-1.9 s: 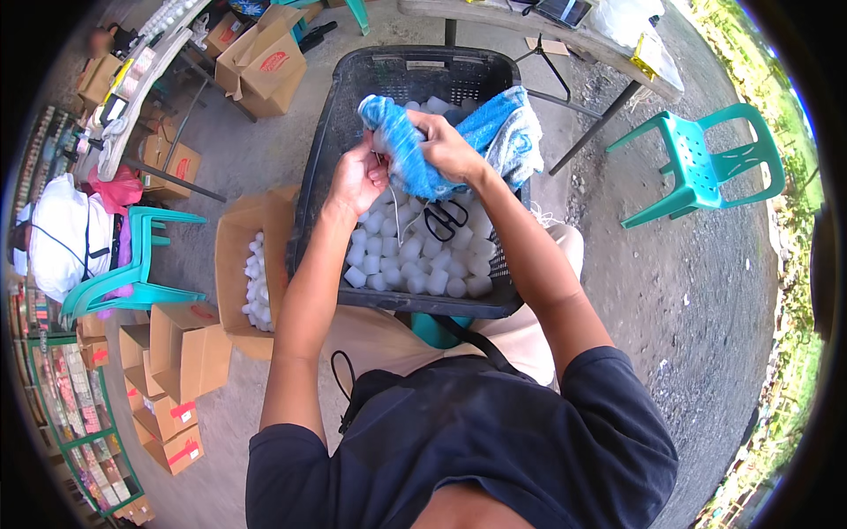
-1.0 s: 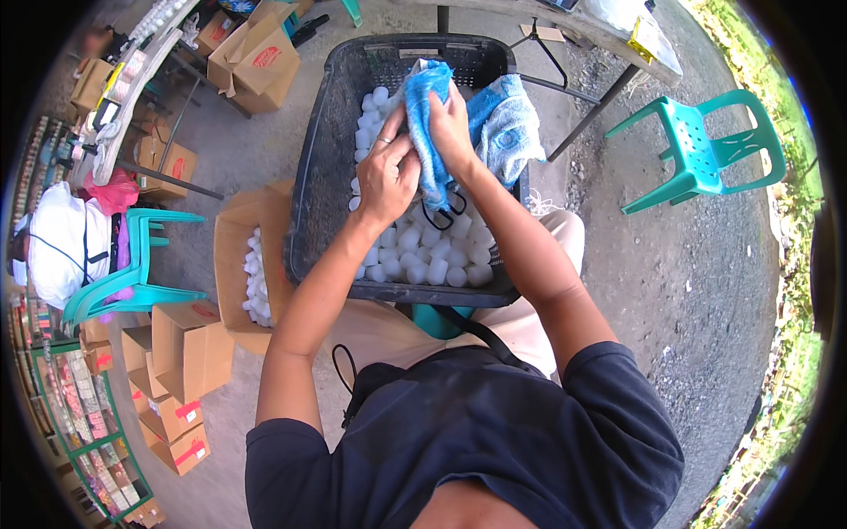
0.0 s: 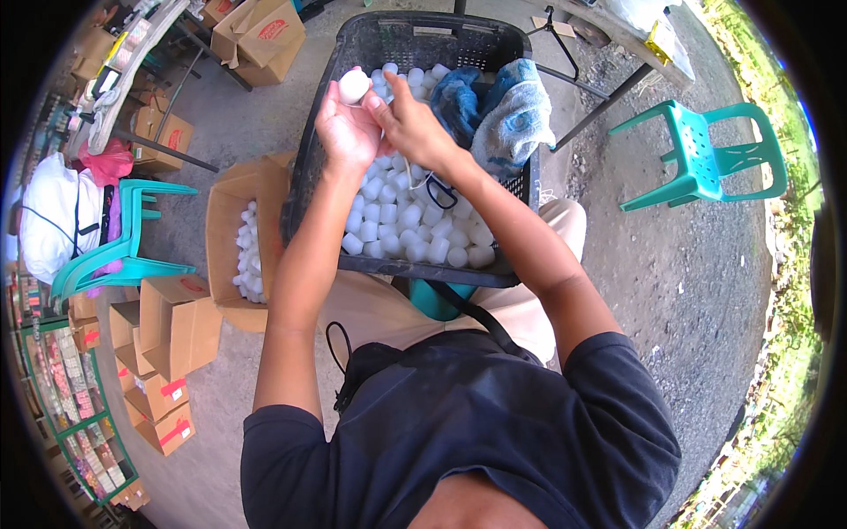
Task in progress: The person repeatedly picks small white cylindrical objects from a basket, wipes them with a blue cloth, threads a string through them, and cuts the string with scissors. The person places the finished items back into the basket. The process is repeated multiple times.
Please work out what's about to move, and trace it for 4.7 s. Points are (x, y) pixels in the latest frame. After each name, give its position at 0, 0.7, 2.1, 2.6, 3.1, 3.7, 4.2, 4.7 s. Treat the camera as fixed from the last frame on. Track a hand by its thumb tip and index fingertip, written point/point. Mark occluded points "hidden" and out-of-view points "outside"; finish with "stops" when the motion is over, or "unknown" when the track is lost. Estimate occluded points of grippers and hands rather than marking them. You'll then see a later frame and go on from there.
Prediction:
small white cylinder: (353, 86) (362, 125) (404, 190) (401, 213) (411, 230) (399, 227) (415, 229) (354, 127)
white string: (408, 169) (413, 142) (425, 219) (429, 235) (421, 251) (429, 237) (421, 239) (411, 170)
left hand: (326, 84)/(356, 70) (333, 117)/(364, 114) (402, 190)/(401, 168) (399, 197)/(403, 183) (415, 197)/(416, 195) (419, 202)/(413, 202) (404, 191)/(414, 186) (340, 132)/(374, 104)
right hand: (372, 105)/(387, 89) (429, 163)/(429, 158) (433, 188)/(422, 160) (442, 168)/(452, 166) (435, 195)/(438, 189) (425, 202)/(428, 198) (426, 208)/(436, 198) (398, 164)/(406, 159)

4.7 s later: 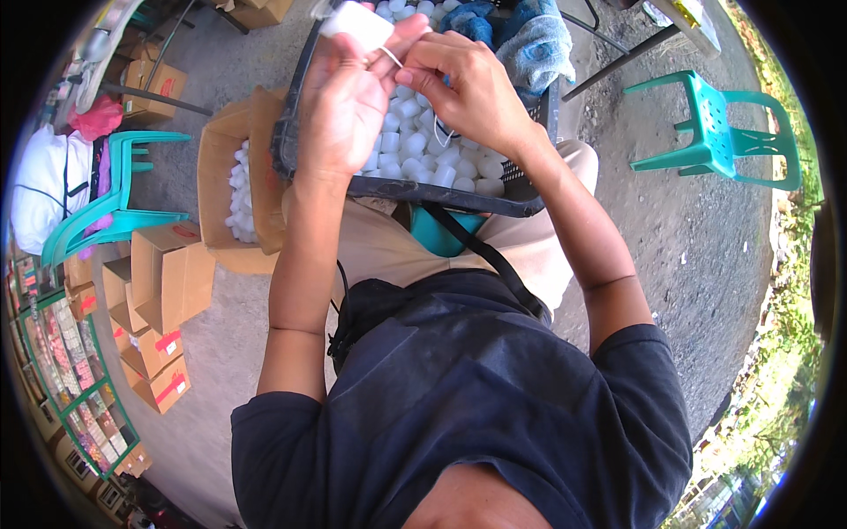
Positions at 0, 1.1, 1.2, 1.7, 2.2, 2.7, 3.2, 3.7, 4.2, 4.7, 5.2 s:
blue and white cloth: (519, 40) (519, 40) (519, 40) (519, 40) (519, 40) (519, 40) (519, 40) (496, 42) (487, 27) (506, 18) (483, 30)
small white cylinder: (357, 28) (397, 105) (402, 111) (407, 120) (378, 104) (314, 74) (217, 114) hidden hidden hidden hidden
small white cylinder: hidden hidden hidden hidden hidden hidden hidden hidden hidden (394, 2) outside
blue-handled scissors: hidden (541, 6) (480, 46) (533, 66) (511, 69) (404, 142) (437, 81) (435, 136) stops
white string: (417, 90) (436, 157) (418, 174) (410, 174) (409, 170) (392, 101) (368, 130) (368, 130) (368, 130) (368, 130) hidden
left hand: (341, 31)/(381, 8) (400, 110)/(405, 99) (405, 114)/(411, 103) (409, 121)/(412, 104) (378, 114)/(385, 97) (295, 89)/(333, 67) (219, 118)/(223, 108) (221, 132)/(212, 127) (441, 103)/(415, 88) (393, 16)/(377, 11) (433, 11)/outside
right hand: (404, 73)/(414, 70) (485, 36)/outside (455, 73)/(466, 17) (489, 93)/(498, 24) (468, 101)/(473, 56) (390, 125)/(370, 153) (414, 96)/(442, 72) (441, 56)/(449, 44) outside outside outside

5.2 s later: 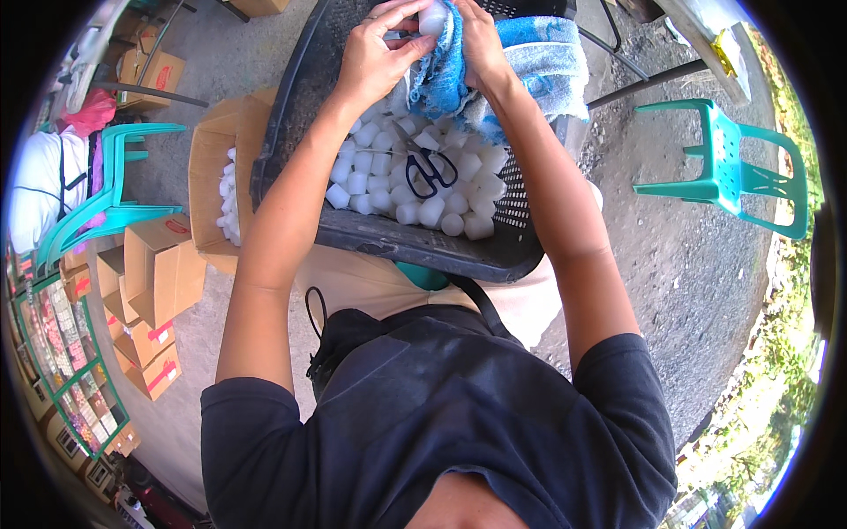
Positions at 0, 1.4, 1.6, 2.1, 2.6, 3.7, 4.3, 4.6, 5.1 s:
blue and white cloth: (487, 69) (521, 55) (529, 64) (500, 61) (491, 62) (501, 61) (504, 66) (501, 68) (501, 76)
small white cylinder: (431, 19) (404, 20) (424, 35) (382, 29) hidden (367, 7) (432, 28) (445, 35) (419, 30)
left hand: (432, 32)/outside (394, 13)/(412, 8) (384, 8)/(424, 25) outside/(382, 15) (381, 21)/(404, 27) outside/(367, 0) (452, 41)/(448, 17) (456, 52)/(442, 19) (398, 18)/(408, 18)
right hand: outside (418, 9)/(426, 1) (449, 12)/(454, 4) (476, 37)/(459, 31) (392, 55)/(398, 26) (463, 35)/(457, 19) (508, 21)/(468, 37) (484, 23)/(451, 40) (449, 38)/(437, 51)

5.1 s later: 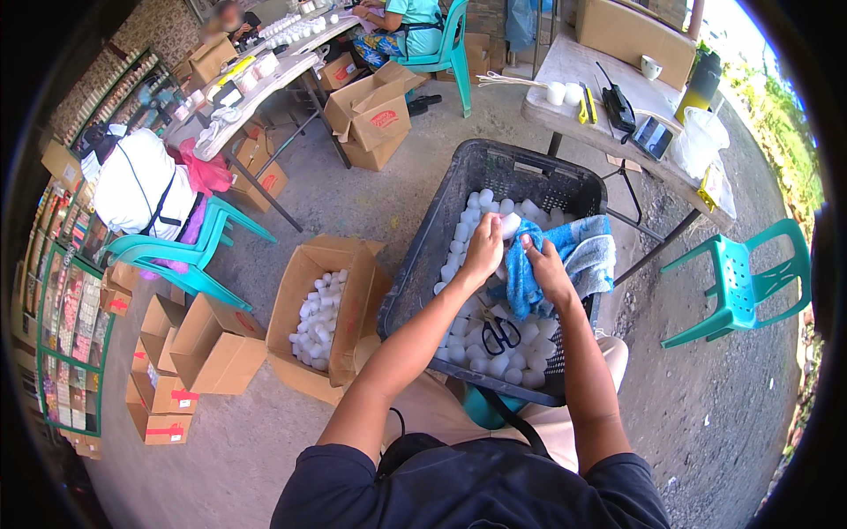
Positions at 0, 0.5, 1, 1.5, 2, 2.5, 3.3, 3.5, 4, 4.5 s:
blue and white cloth: (559, 262) (557, 260) (571, 255) (574, 258) (598, 256) (601, 268) stops
small white cylinder: (508, 225) (479, 216) (488, 229) (497, 242) (511, 236) (529, 229) (460, 192) (454, 199) (476, 221) (513, 243)
white string: hidden hidden hidden hidden hidden hidden hidden hidden (505, 270) (504, 291)
left hand: (497, 214)/(501, 214) (459, 198)/(478, 214) (495, 228)/(508, 236) (484, 220)/(498, 229) (504, 221)/(522, 219) (538, 249)/(534, 210) (473, 194)/(468, 182) (478, 198)/(469, 195) (500, 223)/(494, 219) (533, 264)/(525, 258)
right hand: (528, 233)/(517, 242) (539, 222)/(536, 240) (500, 240)/(509, 236) (513, 232)/(507, 231) (511, 237)/(519, 226) (543, 222)/(518, 224) (467, 328)/(463, 321) (469, 322)/(467, 315) (506, 249)/(506, 243) (542, 230)/(534, 227)

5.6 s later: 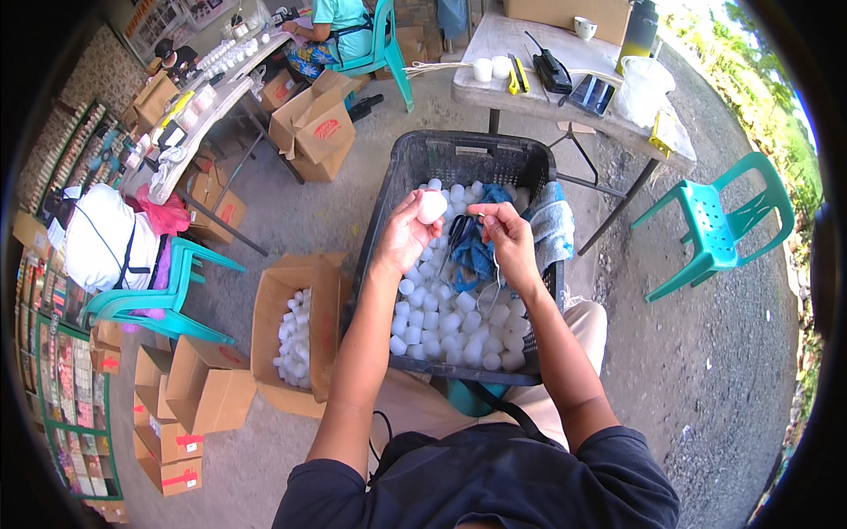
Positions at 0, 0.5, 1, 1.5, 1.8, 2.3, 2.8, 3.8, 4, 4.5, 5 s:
small white cylinder: (430, 206) (440, 202) (450, 214) (446, 214) (452, 217) (450, 213) (449, 219) (450, 248) (453, 252) (456, 244) (454, 237)
white string: (495, 275) (491, 276) (486, 261) (487, 262) (487, 265) (480, 281) (473, 274) (450, 294) (452, 285) (458, 270) (461, 281)
left hand: (418, 194)/(431, 193) (420, 194)/(437, 185) (440, 208)/(450, 197) (442, 210)/(449, 197) (448, 212)/(452, 194) (450, 213)/(441, 195) (450, 212)/(461, 206) (464, 224)/(466, 229) stops
right hand: (484, 215)/(474, 211) (486, 218)/(481, 213) (480, 225)/(489, 211) (480, 226)/(489, 212) (470, 230)/(479, 215) (473, 226)/(478, 224) (476, 228)/(477, 212) (476, 234)/(479, 233) (478, 234)/(480, 232) (475, 227)/(477, 223) (480, 226)/(483, 224)

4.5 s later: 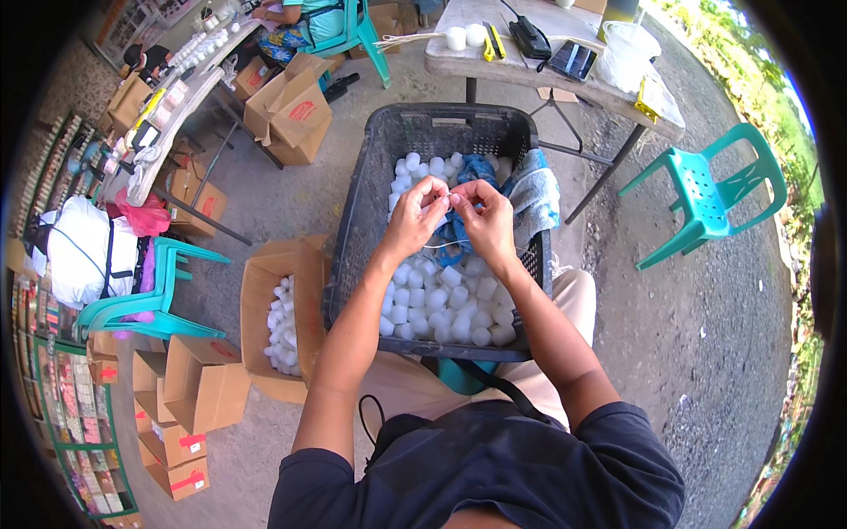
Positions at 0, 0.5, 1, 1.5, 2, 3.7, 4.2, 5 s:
small white cylinder: (435, 217) (434, 210) (431, 206) hidden hidden (420, 172) (414, 176) (424, 217)
blue-handled scissors: hidden hidden hidden hidden hidden (447, 209) (467, 157) (491, 200)
white string: (439, 245) (443, 256) (443, 254) (438, 275) (447, 266) (437, 251) (457, 236) (436, 256)
left hand: (448, 199)/(446, 200) (449, 199)/(446, 199) (453, 197)/(445, 193) (450, 194)/(445, 193) (448, 187)/(448, 190) (402, 173)/(428, 167) (428, 183)/(426, 169) (439, 228)/(431, 201)
right hand: (455, 199)/(457, 194) (460, 197)/(463, 195) (459, 195)/(453, 202) (459, 197)/(461, 200) (460, 193)/(459, 202) (440, 207)/(439, 207) (463, 180)/(465, 169) (457, 221)/(461, 197)

